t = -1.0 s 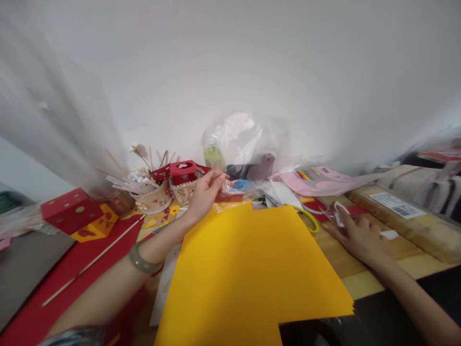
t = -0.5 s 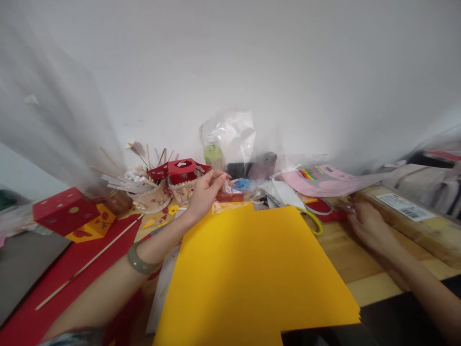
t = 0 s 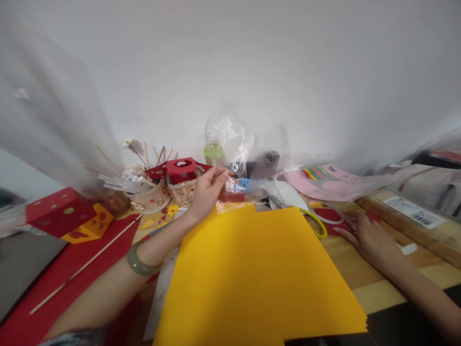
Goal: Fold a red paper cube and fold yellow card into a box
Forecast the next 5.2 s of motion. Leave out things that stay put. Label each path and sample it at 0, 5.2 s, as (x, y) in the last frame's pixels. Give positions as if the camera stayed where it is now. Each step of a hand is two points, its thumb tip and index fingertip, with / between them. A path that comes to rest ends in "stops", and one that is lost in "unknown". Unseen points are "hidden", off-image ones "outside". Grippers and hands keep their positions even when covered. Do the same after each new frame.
clear plastic bag: (246, 152) (342, 129)
left hand: (231, 172)/(231, 176) (267, 39)/(245, 86)

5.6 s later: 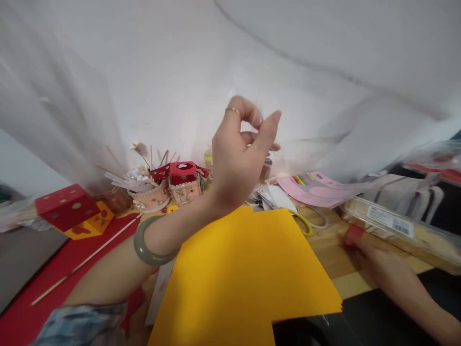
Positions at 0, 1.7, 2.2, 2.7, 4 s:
clear plastic bag: (331, 135) (308, 121) (293, 140) (285, 150) (285, 150)
single yellow card sheet: (216, 277) (216, 277) (219, 254) (222, 245) (238, 244)
left hand: (280, 111)/(257, 128) (292, 89)/(290, 106) (240, 280)/(250, 241) (245, 253)/(247, 222) (213, 190)/(218, 187)

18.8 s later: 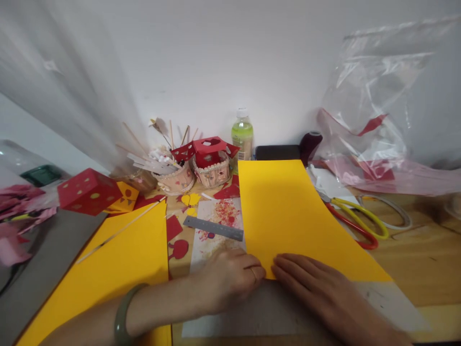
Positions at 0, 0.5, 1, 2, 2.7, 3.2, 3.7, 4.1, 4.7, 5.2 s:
single yellow card sheet: (292, 216) (285, 217) (284, 218) (288, 230) (285, 225) (293, 231) stops
red paper cube net with cutouts: (210, 150) (210, 150) (210, 150) (210, 150) (211, 137) (227, 119) (233, 138) (248, 177) (255, 196) (254, 200)
left hand: (261, 273)/(259, 274) (252, 279)/(257, 266) (244, 264)/(251, 261) (250, 272)/(253, 259) (250, 274)/(254, 259) (227, 227)/(242, 221) (199, 160)/(185, 139) (200, 183)/(197, 161) (206, 197)/(202, 192) (199, 186)/(207, 191)
right hand: (300, 287)/(273, 272) (273, 283)/(270, 280) (275, 283)/(260, 272) (239, 168)/(235, 149) (226, 115)/(227, 125) (255, 100)/(249, 109) (274, 114)/(263, 121) (290, 173)/(284, 174) (304, 196)/(300, 198) (306, 201)/(300, 203)

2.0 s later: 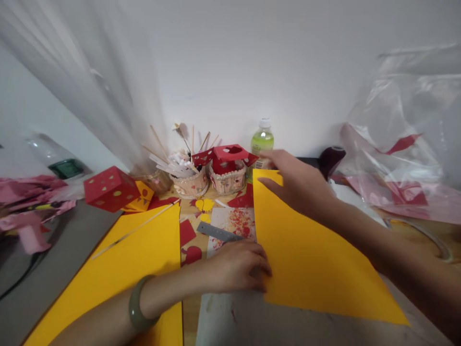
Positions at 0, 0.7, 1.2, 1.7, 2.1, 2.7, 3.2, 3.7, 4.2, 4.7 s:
single yellow card sheet: (310, 250) (306, 243) (333, 257) stops
red paper cube net with cutouts: (228, 158) (232, 145) (252, 130) (258, 149) (269, 189) (276, 210) (275, 214) (272, 224) (273, 223) (275, 222)
left hand: (267, 292)/(271, 277) (267, 294)/(271, 277) (256, 243)/(273, 239) (223, 168)/(210, 146) (222, 191)/(217, 168) (226, 206)/(220, 200) (220, 194)/(225, 199) (254, 225)/(245, 204) (279, 235)/(262, 204) (284, 254)/(259, 189)
right hand: (263, 180)/(259, 159) (251, 125)/(249, 134) (285, 113)/(276, 121) (306, 129)/(292, 134) (315, 189)/(307, 189) (331, 215)/(325, 217) (333, 221)/(325, 222) (316, 231)/(298, 228) (307, 231)/(292, 231) (299, 240)/(291, 232)

